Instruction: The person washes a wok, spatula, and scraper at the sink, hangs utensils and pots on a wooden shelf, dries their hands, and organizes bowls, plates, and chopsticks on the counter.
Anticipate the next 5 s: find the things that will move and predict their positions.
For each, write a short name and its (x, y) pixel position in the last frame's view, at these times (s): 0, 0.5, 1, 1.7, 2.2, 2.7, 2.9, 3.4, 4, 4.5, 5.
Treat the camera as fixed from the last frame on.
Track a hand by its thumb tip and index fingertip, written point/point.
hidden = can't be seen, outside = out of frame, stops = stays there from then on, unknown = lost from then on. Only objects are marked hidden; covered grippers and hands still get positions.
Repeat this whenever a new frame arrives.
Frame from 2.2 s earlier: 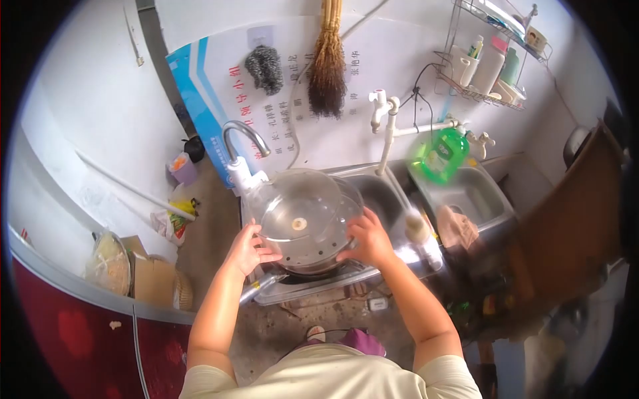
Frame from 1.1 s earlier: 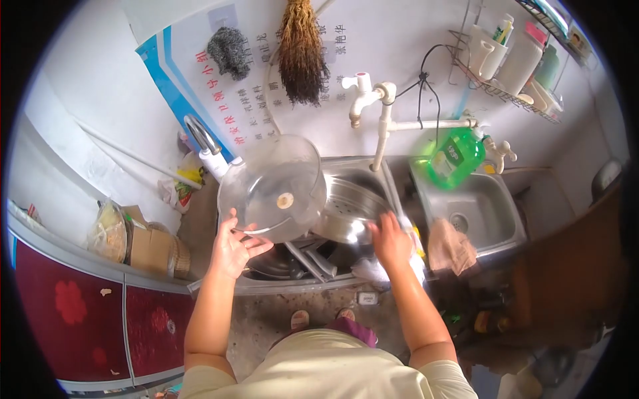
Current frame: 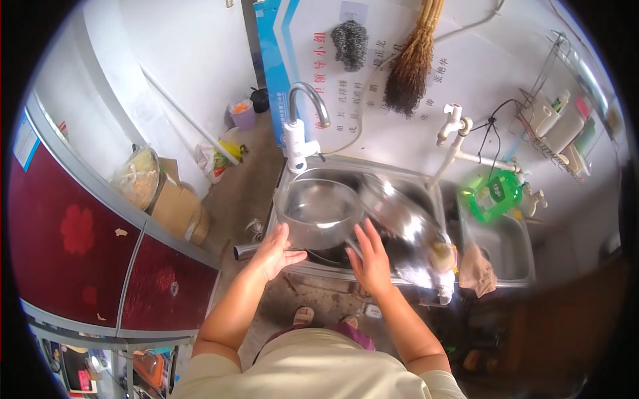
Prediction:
left hand: (287, 224)/(286, 227) (292, 258)/(300, 256) (241, 338)/(231, 317) outside unknown
right hand: (350, 250)/(359, 227) (318, 263)/(322, 247) (256, 324)/(238, 312) outside outside outside outside unknown

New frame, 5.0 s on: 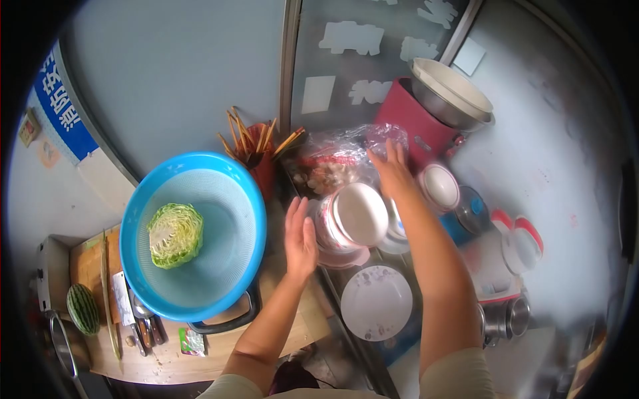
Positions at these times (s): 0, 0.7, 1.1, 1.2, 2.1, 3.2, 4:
metal tray with bagged garlic: (339, 162) (330, 151) (328, 164) (326, 166) (330, 165) (338, 166) (364, 178)
left hand: (310, 219)/(305, 200) (345, 166)/(337, 146) (310, 171)/(304, 163) (305, 181)/(296, 178) (303, 189)/(293, 182) (320, 187)/(324, 185) (349, 241)/(351, 221)
right hand: (386, 176)/(371, 155) (353, 146)/(356, 127) (349, 166)/(356, 161) (353, 165)/(363, 162) (344, 178)/(361, 160) (355, 173)/(358, 170) (397, 200)/(414, 183)

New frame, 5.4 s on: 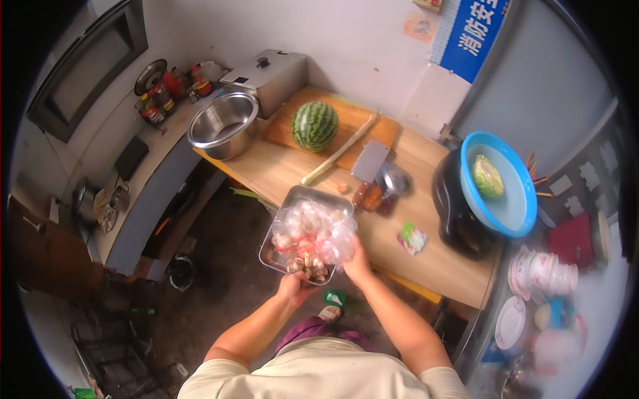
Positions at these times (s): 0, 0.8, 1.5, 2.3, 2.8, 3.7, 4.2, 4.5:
metal tray with bagged garlic: (308, 235) (319, 194) stops
small stack of pink-patterned white bowls: (552, 275) (552, 275) (548, 270) (555, 274) (546, 309) (529, 318) stops
stack of white bowls on a pink dish: (525, 273) (525, 273) (525, 273) (526, 270) (536, 267) (540, 273) (534, 273) (527, 273)
left hand: (307, 277)/(310, 262) (389, 254)/(394, 249) (538, 268)/(532, 253) (539, 261)/(534, 255) (542, 252)/(538, 251) (530, 306)/(534, 299) (529, 264)/(526, 255) (521, 263)/(520, 252)
right hand: (337, 256)/(351, 229) (393, 235)/(402, 222) (553, 289)/(545, 287) (554, 289)/(554, 282) (546, 323)/(547, 315) (537, 329)/(525, 323) (553, 300)/(550, 298) (538, 300)/(538, 302)

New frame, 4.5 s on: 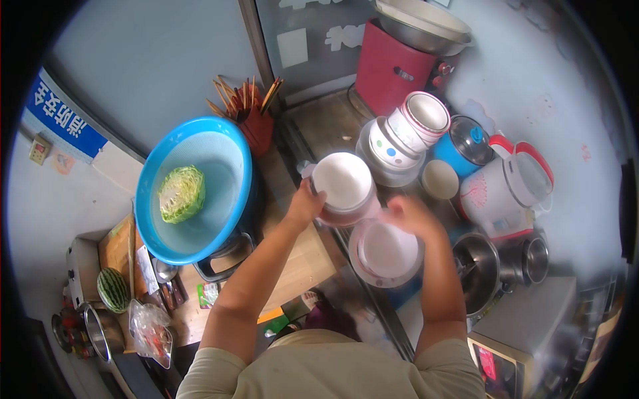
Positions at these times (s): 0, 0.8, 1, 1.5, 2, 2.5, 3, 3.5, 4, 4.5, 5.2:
small stack of pink-patterned white bowls: (387, 248) (387, 245) (389, 244) (355, 161) (342, 171) (344, 172) (302, 141) (298, 125) (310, 99) (331, 73) (335, 69)
stack of white bowls on a pink dish: (342, 189) (343, 189) (343, 189) (338, 197) (339, 204) (334, 201) (304, 164) (301, 144) (312, 113) (334, 86) (337, 85)
left hand: (320, 192)/(311, 178) (329, 191)/(317, 176) (327, 189)/(314, 174) (307, 171)/(317, 173) (305, 169)/(321, 172) (308, 184)/(302, 180) (271, 159)/(286, 162) (272, 143)/(285, 145) (285, 121)/(295, 123) (316, 100)/(306, 111) (365, 141)/(359, 134)
right hand: (380, 216)/(392, 204) (401, 241)/(396, 224) (403, 241)/(397, 225) (375, 164)/(371, 151) (363, 159)/(370, 158) (375, 188)/(374, 179) (344, 158)/(343, 158) (337, 133)/(342, 131) (345, 174)/(351, 179) (401, 182)/(414, 175) (398, 175)/(407, 167)

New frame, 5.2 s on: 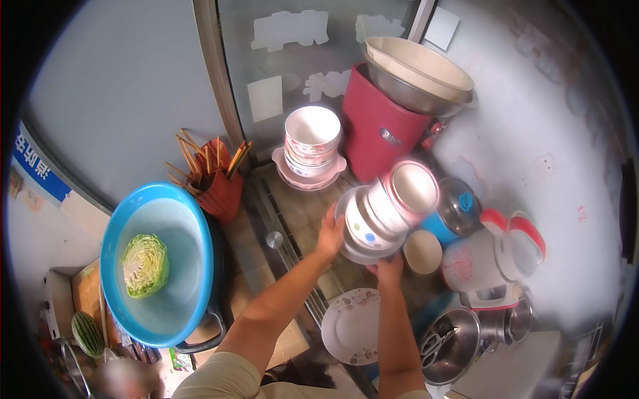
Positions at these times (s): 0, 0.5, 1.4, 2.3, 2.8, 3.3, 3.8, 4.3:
stack of dishes with a polka-dot bowl: (385, 211) (338, 220) (280, 196) (290, 178) stops
left hand: (342, 215)/(336, 204) (293, 231)/(292, 221) (244, 227)/(248, 219) (232, 334)/(225, 320) (185, 322)/(184, 308) (180, 308)/(173, 289) (163, 155)/(183, 157) (199, 145)/(209, 151)
right hand: (378, 251)/(387, 240) (345, 266)/(351, 252) (306, 235)/(313, 216) (209, 199)/(203, 186) (218, 191)/(219, 188) (217, 200)/(223, 193) (217, 207)/(226, 200) (221, 176)/(228, 167)

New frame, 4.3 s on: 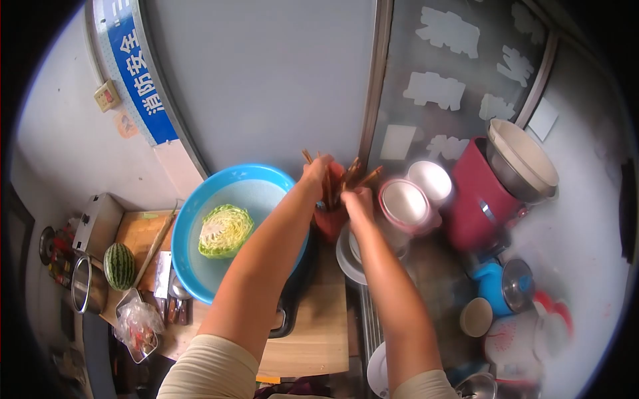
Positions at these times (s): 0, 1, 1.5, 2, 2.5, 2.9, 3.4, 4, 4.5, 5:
red holder with chopsticks: (332, 198) (335, 201) (333, 198) (346, 189) (434, 304) (461, 290) (453, 286) (455, 290) (449, 300) (440, 302)
left hand: (329, 159)/(335, 167) (335, 160)/(342, 170) (333, 156)/(344, 168) (350, 124)/(371, 146) (471, 265)/(467, 276) (470, 277)/(471, 278) (395, 291)/(393, 289) (413, 291)/(420, 276) (418, 280)/(422, 277) (429, 276)/(431, 268)
right hand: (342, 193)/(348, 188) (337, 177)/(349, 168) (331, 176)/(334, 179) (350, 153)/(343, 150) (472, 293)/(461, 273) (470, 293)/(474, 281) (479, 294)/(485, 286) (466, 310)/(471, 300) (462, 320)/(468, 309) (458, 322)/(467, 309)

